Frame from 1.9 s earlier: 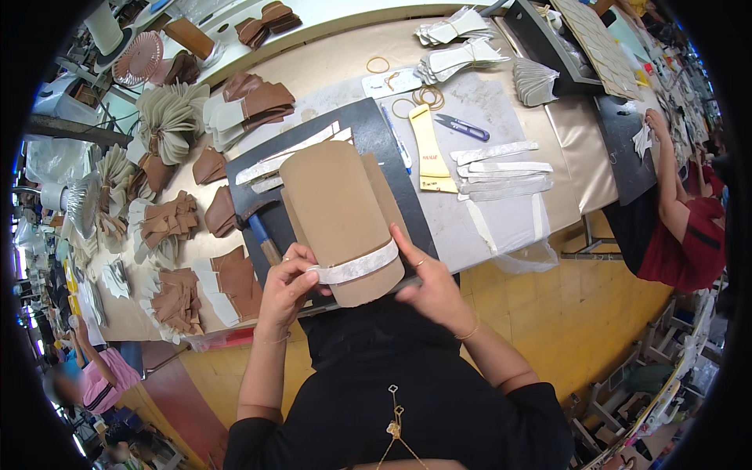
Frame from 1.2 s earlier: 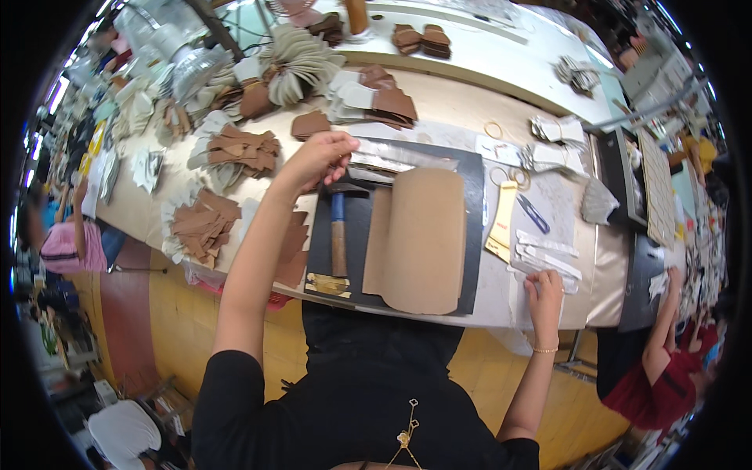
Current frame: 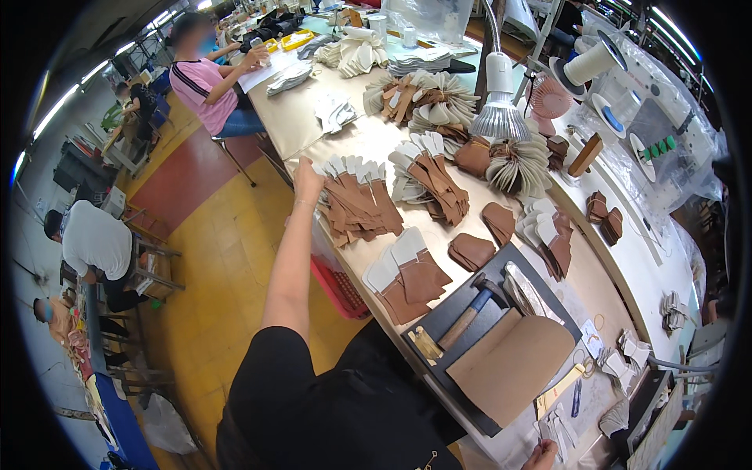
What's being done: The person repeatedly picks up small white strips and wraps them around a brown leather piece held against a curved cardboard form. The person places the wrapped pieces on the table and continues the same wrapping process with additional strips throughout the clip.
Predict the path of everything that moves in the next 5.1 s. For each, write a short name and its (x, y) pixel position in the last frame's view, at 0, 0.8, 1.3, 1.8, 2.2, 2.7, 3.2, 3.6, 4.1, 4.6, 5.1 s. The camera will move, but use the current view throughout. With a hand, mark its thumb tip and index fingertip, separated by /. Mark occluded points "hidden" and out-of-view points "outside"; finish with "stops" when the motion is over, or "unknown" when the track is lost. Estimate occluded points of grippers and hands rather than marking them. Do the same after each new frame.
brown leather strip with pale tip: hidden hidden hidden (341, 165) (376, 187) (368, 206) (361, 224) (523, 343) (501, 400) (493, 402) (492, 398)
white reinforcing strip: (544, 432) (540, 427) (535, 429) (533, 430) (531, 428) (529, 427) (528, 430) (538, 422) (561, 429) (499, 400) (496, 395)
left hand: (324, 177)/(310, 165) (324, 173)/(294, 156) (341, 174)/(330, 153) (333, 154)/(329, 134) (368, 174)/(370, 162) (372, 190)/(376, 188) (375, 185)/(381, 191) (506, 327)/(504, 315) (489, 384)/(481, 385) (494, 375)/(486, 385) (501, 362)/(482, 387)
right hand: (538, 448)/(543, 443) (535, 437)/(539, 432) (530, 437)/(535, 431) (529, 438)/(533, 434) (529, 437)/(532, 434) (530, 433)/(533, 430) (528, 435)/(531, 432) (536, 427)/(539, 422) (558, 434)/(560, 433) (507, 402)/(507, 407) (499, 392)/(499, 399)

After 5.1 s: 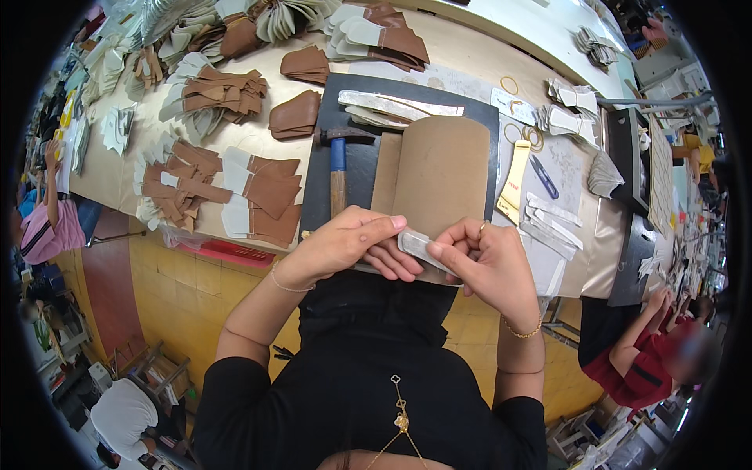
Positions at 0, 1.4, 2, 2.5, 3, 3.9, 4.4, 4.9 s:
left hand: (403, 213)/(412, 249) (399, 241)/(403, 250) (396, 237)/(399, 247) (401, 240)/(397, 246) (395, 239)/(394, 244) (382, 235)/(386, 242) (378, 235)/(384, 239) (389, 242)/(390, 249)
right hand: (432, 246)/(442, 251) (458, 257)/(467, 257) unknown

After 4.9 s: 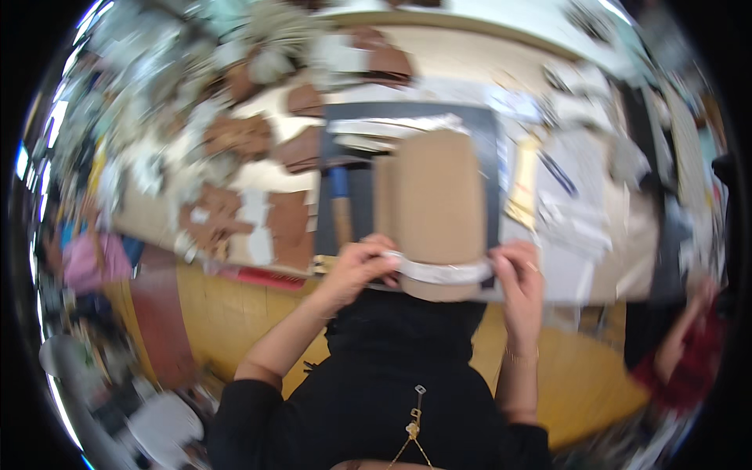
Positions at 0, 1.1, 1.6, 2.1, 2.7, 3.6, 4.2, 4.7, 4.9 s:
brown leather strip with pale tip: (442, 264) (449, 252) (495, 201) (393, 113) hidden hidden hidden hidden hidden
white reinforcing strip: (442, 274) (457, 258) (495, 200) (394, 112) stops
brown leather strip with pale tip: hidden hidden hidden hidden hidden (230, 123) (367, 231) (464, 253) (537, 313)
white reinforcing strip: hidden hidden hidden hidden hidden (567, 255) (551, 272) (578, 271) (582, 262)
left hand: (394, 261)/(398, 267) (414, 254)/(419, 262) (427, 181)/(430, 197) (343, 117)/(333, 126) (200, 161)/(203, 160) (215, 107)/(209, 111) (325, 199)/(330, 176) (435, 245)/(439, 230) (482, 304)/(490, 281)
right hand: (496, 261)/(494, 255) (468, 290)/(496, 250) (574, 258)/(577, 242) (562, 247)/(566, 234) (565, 242)/(568, 236) (552, 284)/(557, 284) (559, 282)/(565, 283) (589, 253)/(587, 256) (593, 252)/(592, 252)

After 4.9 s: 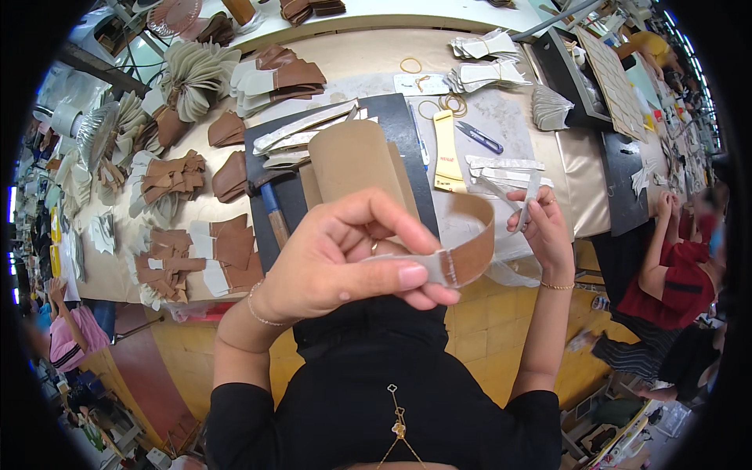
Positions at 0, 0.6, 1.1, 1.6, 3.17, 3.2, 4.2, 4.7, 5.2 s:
brown leather strip with pale tip: (468, 258) (374, 246) (354, 257) (355, 259) (371, 249) (371, 249) (376, 243) stops
white reinforcing strip: (525, 211) (410, 244) (357, 252) (356, 254) (373, 255) (374, 255) (378, 253) (380, 254) (374, 252)
white reinforcing strip: (498, 193) (506, 200) (512, 205) stops
left hand: (407, 263)/(410, 240) (317, 224)/(344, 243) (314, 228)/(349, 251) (334, 256)/(350, 253) (346, 258)/(349, 263) (347, 258)/(349, 263) (338, 254)/(338, 258) (335, 254)/(335, 259) (326, 254)/(326, 255)
right hand: (533, 199)/(532, 199) (420, 238)/(426, 238) (359, 247)/(373, 246) (358, 246)/(371, 247) (381, 254)/(397, 247) (380, 254)/(396, 247) (399, 241)/(415, 246) (408, 234)/(418, 242) (413, 231)/(413, 235)

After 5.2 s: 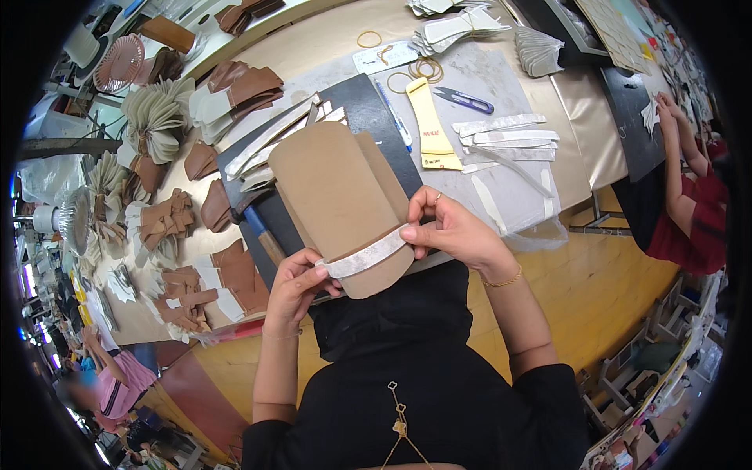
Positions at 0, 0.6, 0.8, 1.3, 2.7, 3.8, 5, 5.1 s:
brown leather strip with pale tip: (365, 246) (379, 236) (375, 233) (358, 248) hidden hidden hidden hidden
white reinforcing strip: (369, 255) (383, 239) (380, 242) (361, 256) (270, 139) stops
brown leather strip with pale tip: hidden hidden hidden hidden (164, 217) (175, 172) (352, 257) (350, 258)
white reinforcing strip: (517, 169) (517, 169) (517, 169) (517, 169) (513, 137) (498, 144) (350, 253) (349, 254)
left hand: (321, 266)/(323, 267) (313, 272)/(318, 268) (315, 270)/(317, 269) (321, 266)/(324, 267) (150, 213)/(153, 214) (165, 156)/(171, 160) (302, 247)/(341, 258) (301, 248)/(342, 259)
right hand: (403, 227)/(407, 229) (358, 324)/(339, 271) (346, 310)/(321, 279) (374, 290)/(390, 230) (511, 150)/(515, 143) (499, 161)/(506, 139) (343, 255)/(361, 249) (341, 254)/(360, 249)

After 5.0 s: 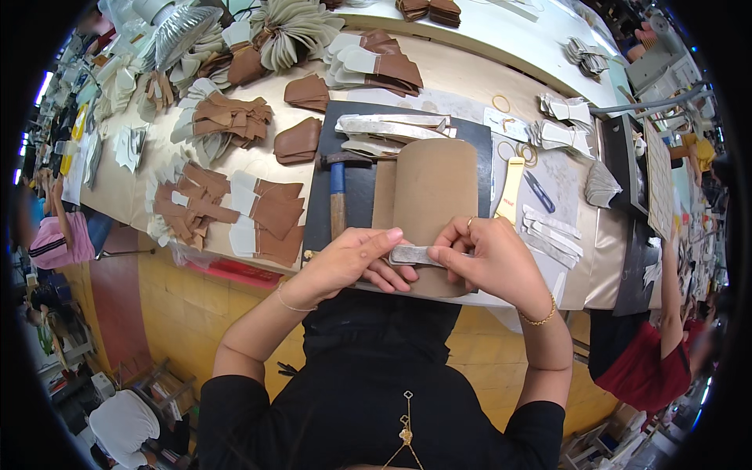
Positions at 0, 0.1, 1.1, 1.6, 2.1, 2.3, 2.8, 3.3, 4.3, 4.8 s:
brown leather strip with pale tip: (428, 258) (426, 259) (437, 263) (434, 262) (435, 260) (433, 259) (430, 257) (422, 256) (451, 239) (427, 242)
white reinforcing strip: (427, 255) (424, 255) (439, 255) (439, 254) (448, 252) (446, 251) (449, 250) (445, 250) (476, 247) (449, 249)
left hand: (395, 227)/(410, 255) (395, 227)/(411, 256) (402, 253)/(408, 257) (402, 253)/(404, 258) (386, 249)/(386, 252) (388, 245)/(389, 252) (380, 244)/(383, 249) stops
right hand: (435, 253)/(445, 257) (433, 252)/(444, 256) (456, 257)/(470, 255) (451, 253)/(469, 254) (474, 255)/(487, 257) (475, 248)/(484, 256) (480, 243)/(473, 253) (467, 243)/(461, 248) (396, 304)/(409, 252) (441, 294)/(480, 239)

